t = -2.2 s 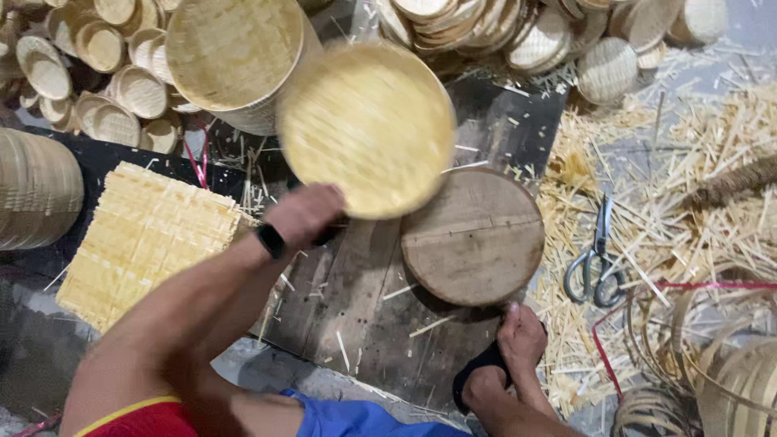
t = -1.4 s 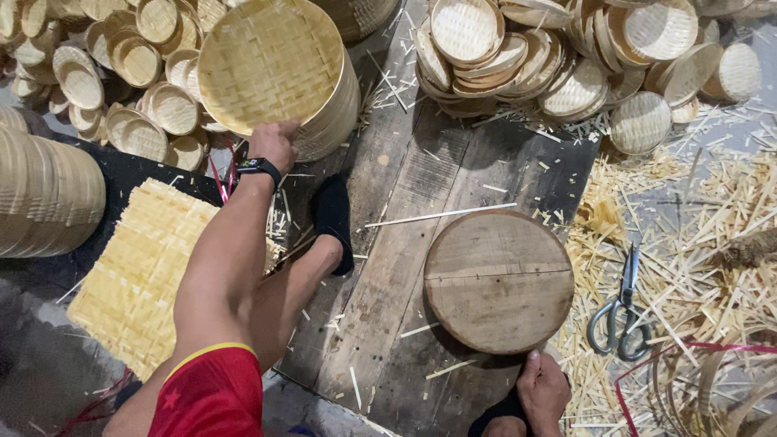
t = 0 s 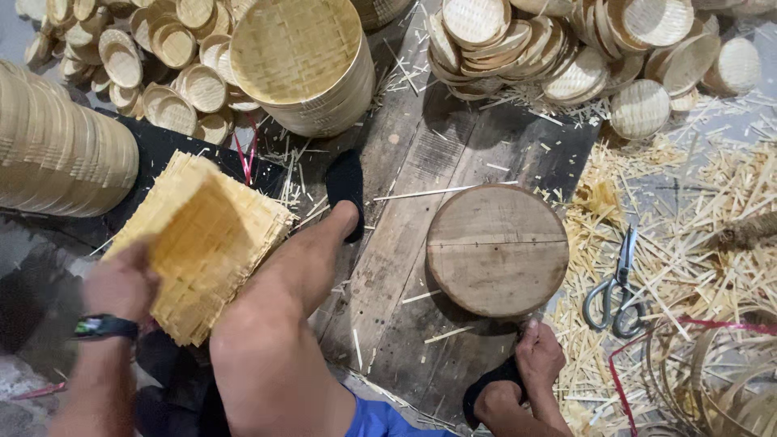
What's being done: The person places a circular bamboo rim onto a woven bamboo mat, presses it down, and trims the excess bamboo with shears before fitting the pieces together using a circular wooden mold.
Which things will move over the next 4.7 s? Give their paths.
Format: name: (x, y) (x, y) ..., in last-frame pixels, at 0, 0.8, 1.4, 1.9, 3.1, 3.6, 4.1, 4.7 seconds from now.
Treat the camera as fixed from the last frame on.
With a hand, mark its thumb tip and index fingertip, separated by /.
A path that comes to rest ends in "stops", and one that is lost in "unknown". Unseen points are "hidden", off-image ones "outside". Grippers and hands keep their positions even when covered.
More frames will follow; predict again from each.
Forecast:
woven bamboo mat: (176, 231) (496, 264) (496, 255) (533, 260) (478, 256) (488, 256) stops
circular bamboo rim: hidden hidden hidden hidden outside outside (525, 205) (512, 235)
left hand: (155, 270)/(156, 235) (461, 324)/(473, 308) (428, 241)/(419, 237) (485, 305)/(489, 295) (427, 246)/(414, 229) (612, 341)/(622, 288) (404, 178)/(424, 175) (409, 182)/(417, 204)
right hand: (532, 322)/(528, 326) (551, 309)/(554, 308) (490, 292)/(511, 262) (488, 293)/(506, 263) outside (770, 323)/(762, 329) (706, 211)/(656, 208) (657, 241)/(613, 240)

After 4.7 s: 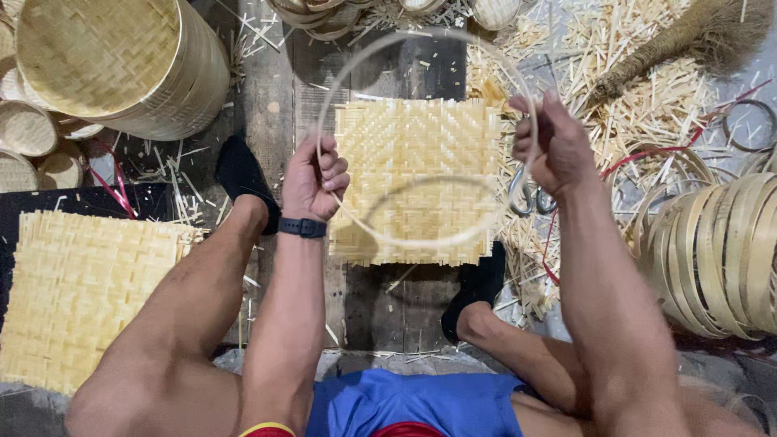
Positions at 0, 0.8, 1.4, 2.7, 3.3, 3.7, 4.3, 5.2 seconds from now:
woven bamboo mat: (415, 182) (415, 182) (415, 182) (415, 182) (430, 162) (420, 177) (419, 181) (408, 186)
circular bamboo rim: (427, 140) (416, 164) (418, 170) (417, 176) (427, 170) (420, 179) (418, 182) (408, 187)
left hand: (307, 126)/(325, 146) (338, 172)/(331, 164) (346, 186)/(342, 176) (351, 174)/(343, 171) (422, 99)/(422, 93) (420, 103)/(411, 117) (420, 104)/(408, 116) (343, 143)/(346, 162)
right hand: (549, 93)/(515, 110) (490, 161)/(495, 146) (487, 172)/(493, 165) (467, 184)/(481, 162) (396, 220)/(393, 193) (439, 107)/(439, 113) (469, 124)/(468, 153) (528, 126)/(519, 138)

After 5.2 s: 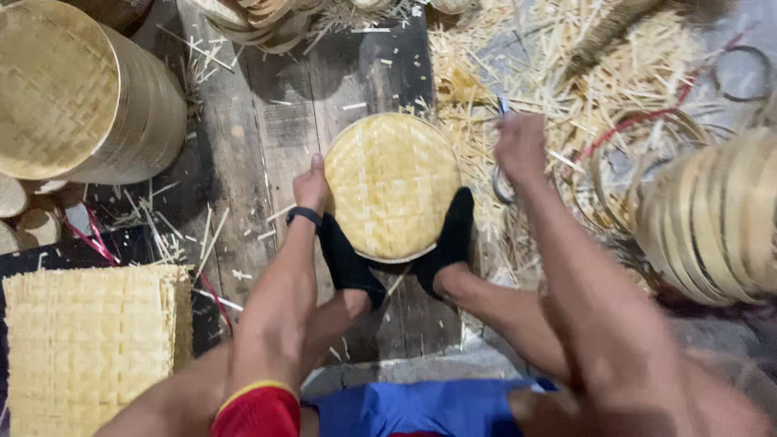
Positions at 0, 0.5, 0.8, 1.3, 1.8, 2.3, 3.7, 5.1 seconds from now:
round wooden mold: hidden hidden hidden hidden (402, 181) (394, 200) stops
metal shears: (504, 164) (504, 164) (504, 164) (504, 164) (504, 164) (504, 164) (512, 192) (467, 171)
left hand: (317, 155)/(325, 173) (304, 183)/(304, 186) (295, 172)/(285, 173) (307, 182)/(324, 187) (277, 160)/(314, 155) (386, 211)/(345, 190) (437, 204)/(423, 161) (426, 228)/(438, 180)
right hand: (508, 118)/(500, 131) outside (671, 286)/(625, 287) (471, 179)/(455, 189) (500, 158)/(477, 161) (407, 189)/(404, 149) (500, 217)/(505, 214) (481, 185)/(499, 178)

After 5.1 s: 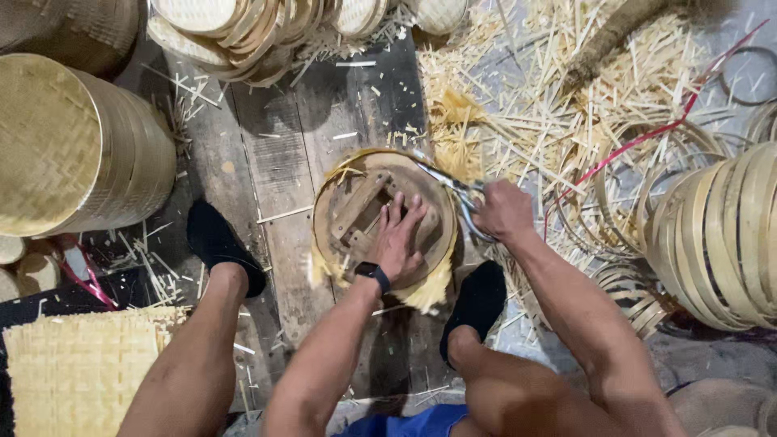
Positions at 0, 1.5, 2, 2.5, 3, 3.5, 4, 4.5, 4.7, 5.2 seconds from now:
metal shears: (459, 191) (471, 196) (475, 193) (465, 191) (465, 205) (459, 196) (475, 192) (469, 190) (448, 177) (444, 183)
left hand: (418, 255)/(426, 206) (419, 268)/(408, 217) (400, 282)/(411, 230) (407, 263)/(398, 218) (439, 235)/(383, 198) (436, 235)/(384, 198) (433, 254)/(405, 201) (417, 271)/(415, 210) (412, 271)/(413, 212) (432, 226)/(383, 203)
right hand: (473, 206)/(493, 197) (481, 206)/(502, 210) (476, 207)/(499, 201) (483, 202)/(494, 194) (472, 220)/(494, 219) (464, 217)/(494, 193) (489, 205)/(504, 199) (486, 201)/(497, 185) (471, 192)/(485, 183) (475, 189)/(480, 178)

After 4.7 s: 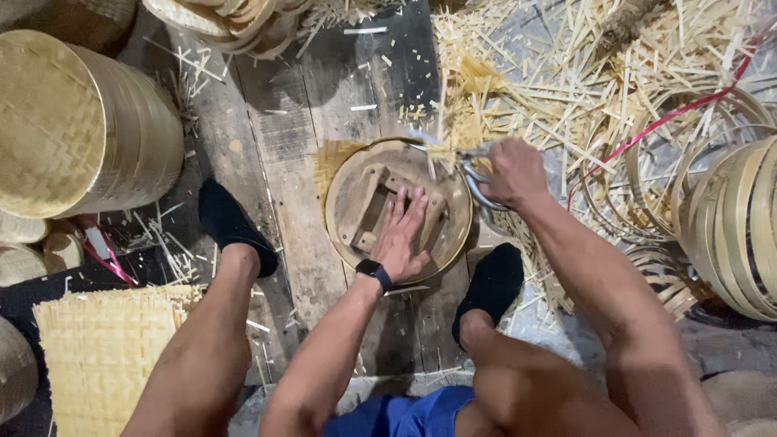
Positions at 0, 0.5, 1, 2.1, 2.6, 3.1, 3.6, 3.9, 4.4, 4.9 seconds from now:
metal shears: (464, 158) (459, 164) (462, 167) (490, 174) (471, 168) (457, 163) (546, 175) (540, 206) (520, 163) (523, 166)
left hand: (423, 258)/(424, 198) (444, 212)/(393, 187) (444, 236)/(407, 194) (405, 275)/(422, 221) (392, 277)/(422, 231) (399, 271)/(425, 232) (403, 271)/(424, 234) (406, 269)/(425, 233) (408, 161)/(405, 156) (435, 164)/(424, 161)
right hand: (488, 175)/(503, 164) (492, 171)/(497, 159) (491, 174)/(494, 173) (512, 180)/(518, 177) (498, 180)/(502, 170) (479, 175)/(492, 161) (527, 176)/(534, 190) (529, 211)/(540, 208) (512, 195)/(532, 189) (461, 220)/(467, 221)

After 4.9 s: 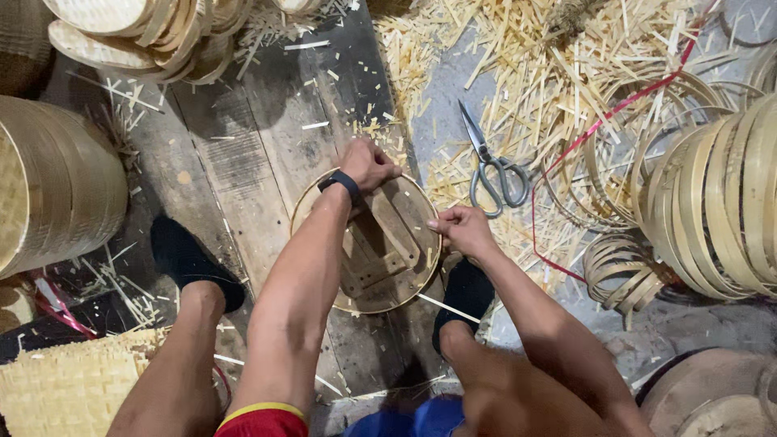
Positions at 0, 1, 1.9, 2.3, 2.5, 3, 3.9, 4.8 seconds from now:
woven bamboo mat: (367, 240) (366, 240) (365, 211) (367, 211) (349, 220) (334, 199) (343, 209) (127, 168)
circular bamboo rim: (367, 240) (366, 240) (365, 211) (367, 211) (349, 220) (337, 201) (343, 209) (127, 168)
round wooden mold: (368, 240) (366, 238) (366, 207) (368, 207) (353, 211) (386, 225) hidden (356, 201)
left hand: (398, 171)/(387, 168) (305, 207)/(300, 206) (356, 275)/(349, 277) (356, 270)/(348, 269) (325, 260)/(319, 257) (302, 256)/(284, 223) (257, 172)/(256, 173) (168, 272)/(171, 260)
right hand: (432, 224)/(439, 225) (500, 196)/(491, 181) (438, 232)/(443, 228) (436, 233)/(443, 228) (380, 238)/(394, 204) (422, 239)/(411, 203) (442, 261)/(437, 265) (428, 256)/(430, 258)

